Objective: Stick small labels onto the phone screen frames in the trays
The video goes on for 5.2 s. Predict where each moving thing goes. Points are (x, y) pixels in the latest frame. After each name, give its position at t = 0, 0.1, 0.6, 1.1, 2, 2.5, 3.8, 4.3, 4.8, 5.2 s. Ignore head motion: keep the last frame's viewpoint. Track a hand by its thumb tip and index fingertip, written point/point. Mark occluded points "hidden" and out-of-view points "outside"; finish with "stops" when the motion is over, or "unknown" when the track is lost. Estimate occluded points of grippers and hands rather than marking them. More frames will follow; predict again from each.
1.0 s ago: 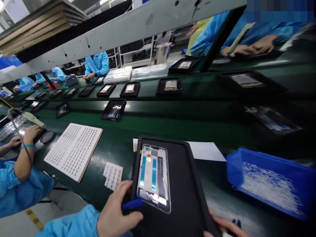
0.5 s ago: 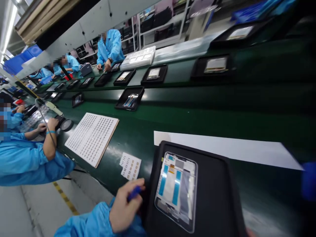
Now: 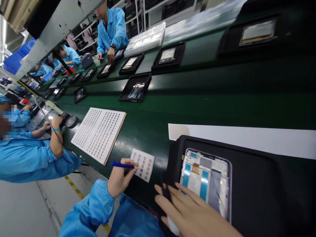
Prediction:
blue pen-shaped applicator: (124, 165) (128, 167) (123, 156) (124, 156) (123, 153) (159, 154) (160, 144) (181, 150) (200, 152) (207, 155)
black tweezers: hidden (150, 183) (153, 168) (171, 160) (168, 167) (258, 193) hidden (266, 159) (267, 161) (269, 160)
left hand: (135, 168)/(135, 164) (136, 170)/(137, 167) (135, 160)/(127, 157) (136, 162)/(134, 159) (136, 154)/(128, 153) (182, 163)/(171, 157) (187, 153)/(164, 143) (198, 156)/(196, 153) (214, 162)/(216, 158) (220, 164)/(221, 161)

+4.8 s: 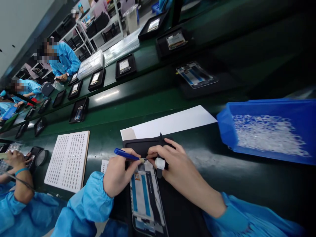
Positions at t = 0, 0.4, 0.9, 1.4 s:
blue pen-shaped applicator: (129, 155) (133, 156) (98, 151) (154, 186)
left hand: (137, 160)/(137, 156) (140, 160)/(142, 157) (113, 152)/(116, 155) (142, 173)/(144, 166)
right hand: (160, 159)/(150, 158) (165, 162)/(150, 157) (158, 160)/(150, 159) (155, 153)/(155, 155)

